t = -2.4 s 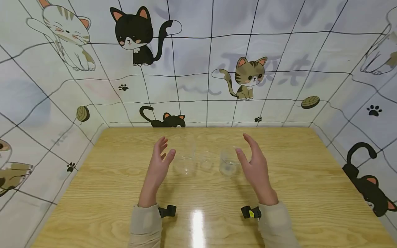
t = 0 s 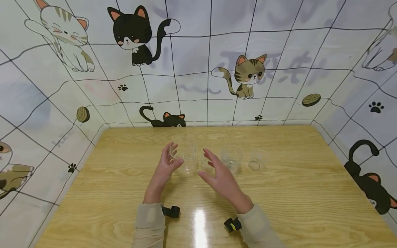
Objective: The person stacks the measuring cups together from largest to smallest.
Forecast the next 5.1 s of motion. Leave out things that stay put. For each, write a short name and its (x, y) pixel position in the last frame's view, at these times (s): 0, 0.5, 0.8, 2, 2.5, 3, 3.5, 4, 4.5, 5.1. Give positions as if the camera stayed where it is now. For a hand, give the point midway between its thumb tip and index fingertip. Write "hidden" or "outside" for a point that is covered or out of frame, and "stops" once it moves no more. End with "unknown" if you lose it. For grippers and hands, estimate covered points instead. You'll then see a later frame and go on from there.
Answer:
large clear measuring cup: (185, 158) (185, 158) (184, 159) (191, 168) (193, 172) (195, 174) (199, 176) (200, 178) stops
left hand: (179, 151) (179, 150) (179, 151) (187, 164) (190, 167) (193, 169) (197, 170) (199, 172) stops
right hand: (204, 161) (203, 163) (203, 162) (203, 164) (201, 166) (202, 167) (204, 168) (207, 169) stops

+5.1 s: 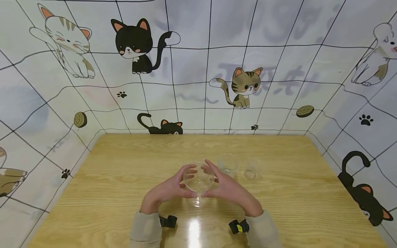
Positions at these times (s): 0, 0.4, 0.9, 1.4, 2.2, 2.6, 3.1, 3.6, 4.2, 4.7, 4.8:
right hand: (206, 176) (207, 177) (208, 177) (210, 176) (212, 177) (212, 177) (212, 177) (213, 177) (217, 175) (226, 166) (227, 166)

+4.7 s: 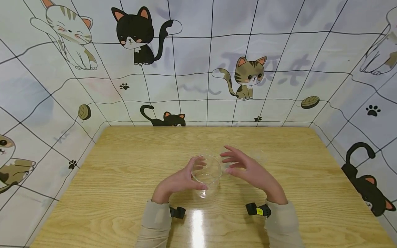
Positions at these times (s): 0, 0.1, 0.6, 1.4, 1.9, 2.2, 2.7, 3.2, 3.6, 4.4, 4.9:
right hand: (228, 158) (229, 157) (237, 151) (239, 149) (237, 149) stops

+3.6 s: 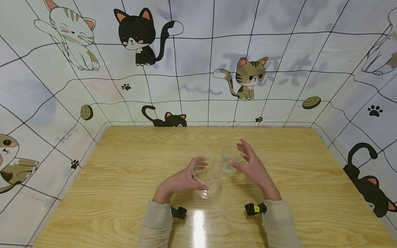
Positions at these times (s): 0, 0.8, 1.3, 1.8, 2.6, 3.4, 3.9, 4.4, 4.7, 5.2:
right hand: (238, 150) (239, 151) (237, 153) (235, 154) (234, 157) stops

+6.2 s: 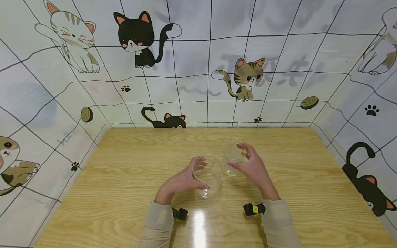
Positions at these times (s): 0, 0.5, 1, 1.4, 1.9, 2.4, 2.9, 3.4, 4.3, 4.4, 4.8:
medium clear measuring cup: (234, 158) (234, 158) (233, 158) (234, 156) (235, 155) (236, 154) (237, 153) (237, 152) (239, 149) stops
right hand: (236, 153) (236, 152) (235, 152) (237, 150) (238, 150) (239, 148) (239, 147) (240, 146) stops

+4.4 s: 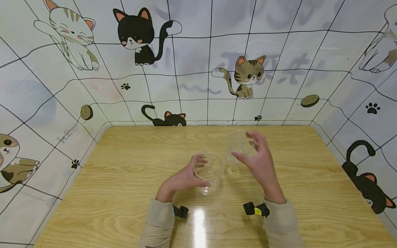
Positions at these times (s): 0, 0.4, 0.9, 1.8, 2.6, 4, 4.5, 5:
medium clear measuring cup: (239, 147) (240, 146) (238, 147) (229, 148) (224, 150) (214, 155) (213, 156) (212, 158)
right hand: (242, 143) (242, 142) (240, 142) (231, 145) (226, 146) (216, 151) stops

